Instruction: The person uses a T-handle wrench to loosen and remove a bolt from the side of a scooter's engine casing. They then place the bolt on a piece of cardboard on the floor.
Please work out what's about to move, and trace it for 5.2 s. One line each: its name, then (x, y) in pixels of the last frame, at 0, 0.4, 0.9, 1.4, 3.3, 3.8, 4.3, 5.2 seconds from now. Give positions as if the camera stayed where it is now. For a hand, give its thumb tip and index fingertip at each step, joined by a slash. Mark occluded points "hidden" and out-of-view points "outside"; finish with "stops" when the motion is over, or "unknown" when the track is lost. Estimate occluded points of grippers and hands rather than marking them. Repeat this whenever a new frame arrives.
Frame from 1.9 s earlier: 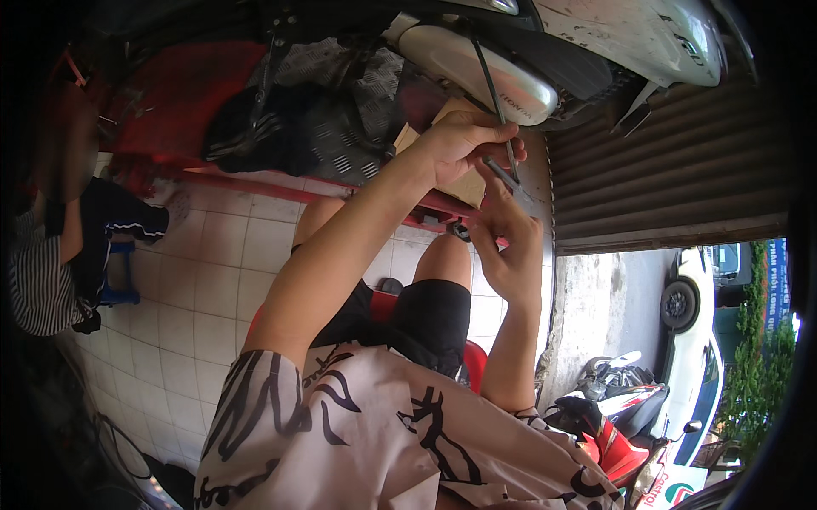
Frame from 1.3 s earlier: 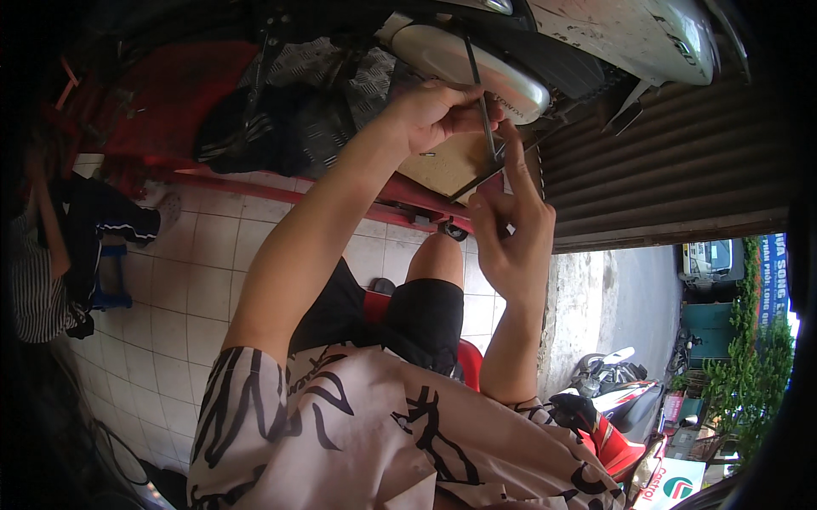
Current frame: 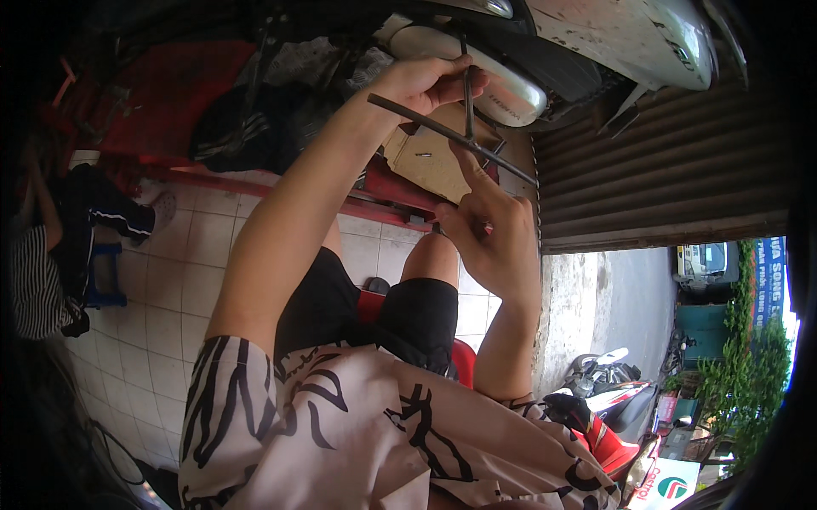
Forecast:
metal T-handle socket wrench: (468, 97) (472, 85) (474, 94) (473, 96) (473, 101) (494, 233) (475, 260) (454, 271)
small metal bolt: (423, 156) (423, 156) (423, 156) (423, 156) hidden (432, 156) (424, 155) (406, 200)
left hand: (469, 57)/(475, 69) (473, 54)/(481, 66) (471, 56)/(477, 68) (471, 55)/(479, 65) (463, 60)/(473, 77) (414, 165)/(417, 154) (415, 162)/(422, 153) (400, 194)/(421, 197)
right hand: (447, 212)/(461, 144) (452, 185)/(481, 109) (456, 190)/(492, 128) (441, 204)/(462, 143) (453, 156)/(469, 154) (530, 250)/(520, 277) (524, 304)/(514, 328) (529, 303)/(518, 328)

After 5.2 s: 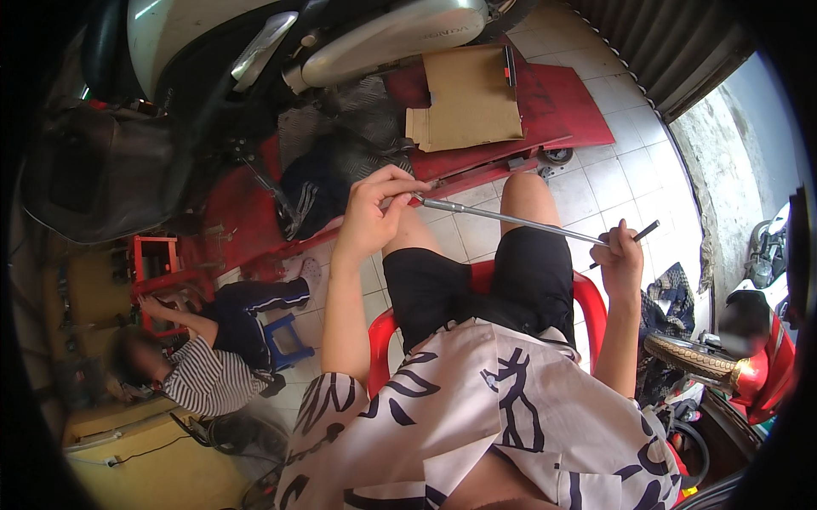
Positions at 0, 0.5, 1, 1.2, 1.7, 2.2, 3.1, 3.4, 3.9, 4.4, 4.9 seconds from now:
metal T-handle socket wrench: (523, 222) (494, 213) (440, 197) (388, 177) (331, 127) (316, 128) (292, 160) (290, 165) (282, 161) (287, 153) (275, 157)
small metal bolt: (416, 196) (376, 179) (334, 145) (306, 103) (291, 64) hidden hidden hidden hidden hidden hidden
left hand: (406, 196)/(423, 187) (382, 183)/(388, 174) (342, 155)/(336, 147) (315, 116)/(310, 109) (288, 78)/(292, 66) (281, 78)/(293, 68) (343, 200)/(340, 173) (342, 214)/(313, 202) (339, 208)/(288, 191) (352, 199)/(295, 180) (288, 187)/(307, 195)
right hand: (623, 220)/(625, 255) (604, 220)/(602, 258) (539, 227)/(543, 258) (453, 250)/(458, 252) (361, 205)/(363, 197) (335, 202)/(344, 194) (297, 177)/(311, 191) (288, 163)/(303, 175) (288, 134)/(295, 146) (289, 123)/(296, 135) (278, 119)/(279, 133)

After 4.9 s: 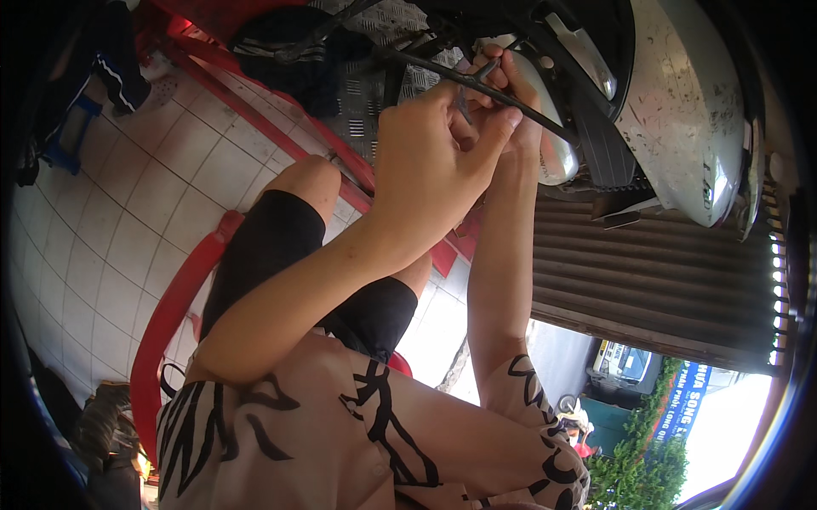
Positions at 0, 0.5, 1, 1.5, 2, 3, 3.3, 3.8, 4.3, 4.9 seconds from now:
metal T-handle socket wrench: (493, 65) (508, 89) (503, 81) (476, 78) (518, 83) (514, 79) (505, 71) (507, 68) (525, 73) (494, 83)
left hand: (514, 120)/(478, 128) (489, 177)/(531, 144) (489, 133)/(447, 74) (467, 137)/(455, 138) (510, 107)/(519, 117) (518, 212)/(499, 178) (546, 163)/(522, 117) (554, 185)/(528, 134) (513, 192)/(503, 151) (496, 184)/(479, 168)
right hand: (510, 54)/(495, 55) (519, 73)/(499, 78) (520, 71)/(501, 73) (501, 60)/(487, 65) (524, 63)/(513, 66) (524, 62)/(514, 63) (517, 57)/(500, 54) (519, 53)/(508, 53) (529, 56)/(518, 57) (515, 63)/(505, 62)

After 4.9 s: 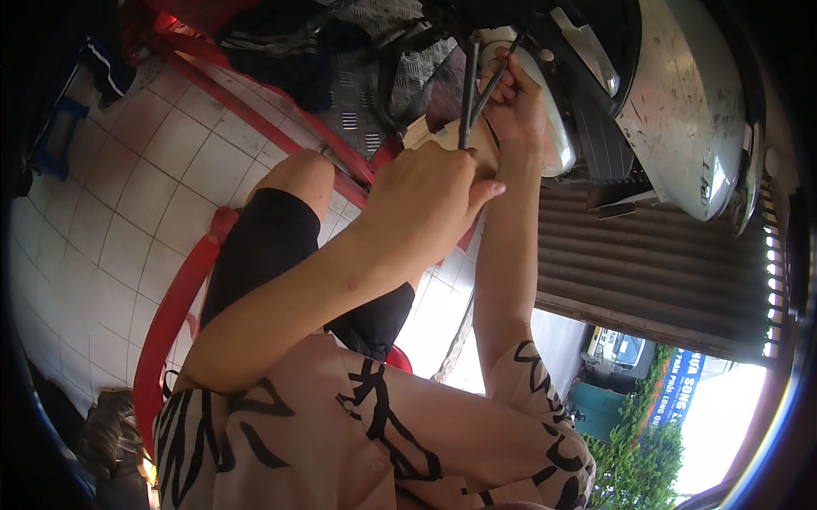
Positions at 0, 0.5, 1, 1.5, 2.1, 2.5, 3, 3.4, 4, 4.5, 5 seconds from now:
metal T-handle socket wrench: (495, 76) (491, 67) (499, 66) (511, 80) (467, 272) (470, 304) (478, 324) (500, 339) (483, 335) (471, 338) (459, 293)
left hand: (499, 182)/(481, 165) (474, 125)/(482, 95) (434, 98)/(475, 95) (448, 128)/(480, 127) (528, 482)/(554, 489) outside (318, 439)/(327, 427) (287, 369)/(281, 353) (324, 441)/(320, 418) (469, 300)/(451, 296) (356, 285)/(368, 304)
right hand: (515, 55)/(505, 54) (505, 38)/(493, 37) (486, 50)/(475, 61) (487, 59)/(477, 79) (467, 283)/(460, 296) (465, 308)/(456, 320) (476, 325)/(465, 334) (493, 340)/(481, 347) (469, 352)/(467, 345) (445, 359)/(444, 338) (404, 300)/(409, 286)

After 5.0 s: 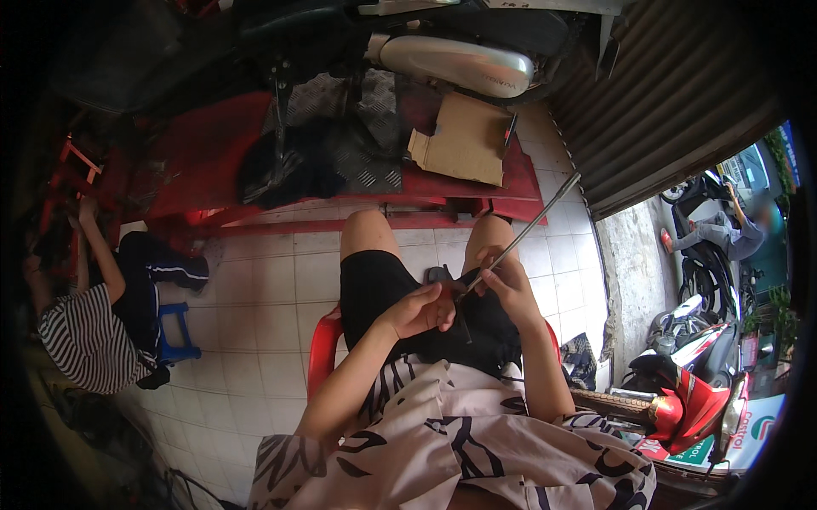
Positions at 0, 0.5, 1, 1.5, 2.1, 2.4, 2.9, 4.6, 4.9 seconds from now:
metal T-handle socket wrench: (521, 236) (511, 253) (486, 209) (464, 203) (464, 212) (448, 237) (458, 242) (465, 213) (477, 227)
left hand: (437, 283)/(458, 292) (421, 259)/(428, 268) (450, 286)/(457, 282) (457, 296)/(452, 279) (434, 279)/(430, 265) (432, 276)/(432, 266) (424, 271)/(423, 269) (439, 282)/(435, 281) (435, 274)/(433, 272)
right hand: (482, 271)/(479, 258) (473, 253)/(462, 258) (444, 268)/(452, 261) (458, 266)/(452, 271) (470, 270)/(465, 284) (465, 281)/(466, 299) (468, 285)/(465, 297) (466, 240)/(467, 246) (479, 239)/(473, 243)

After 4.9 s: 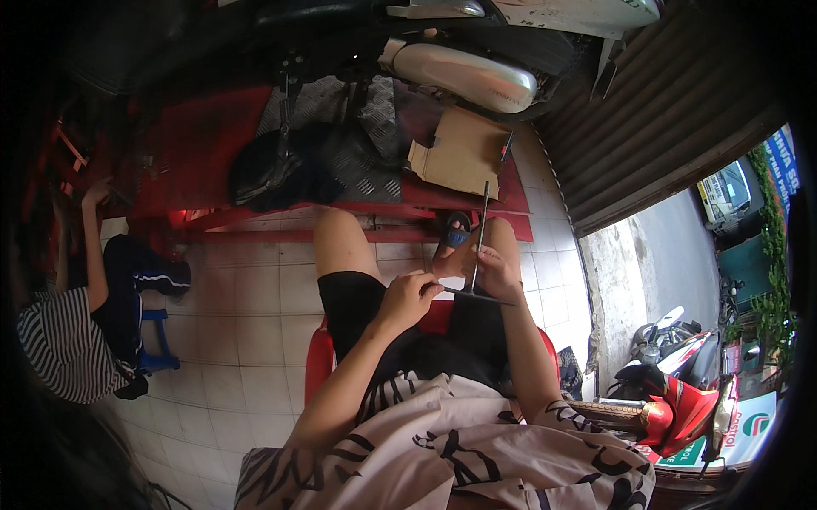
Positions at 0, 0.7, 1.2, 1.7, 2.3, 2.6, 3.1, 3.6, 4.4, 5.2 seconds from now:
metal T-handle socket wrench: (480, 240) (475, 244) (467, 225) (395, 146) (374, 124) (382, 115) (376, 111) (367, 120) (377, 124) (375, 120)
left hand: (438, 286)/(436, 284) (423, 289)/(422, 289) (432, 280)/(432, 284) (408, 216)/(407, 209) (373, 165)/(376, 158) (380, 158)/(389, 185) (365, 150)/(366, 181) (315, 179)/(356, 179) (413, 201)/(398, 168) (356, 183)/(344, 172)
right hand: (481, 252)/(475, 256) (467, 251)/(459, 260) (467, 226)/(460, 235) (397, 141)/(394, 160) (375, 105)/(370, 125) (380, 99)/(374, 119) (368, 100)/(361, 115) (360, 105)/(354, 124) (367, 125)/(362, 140) (387, 115)/(365, 121)

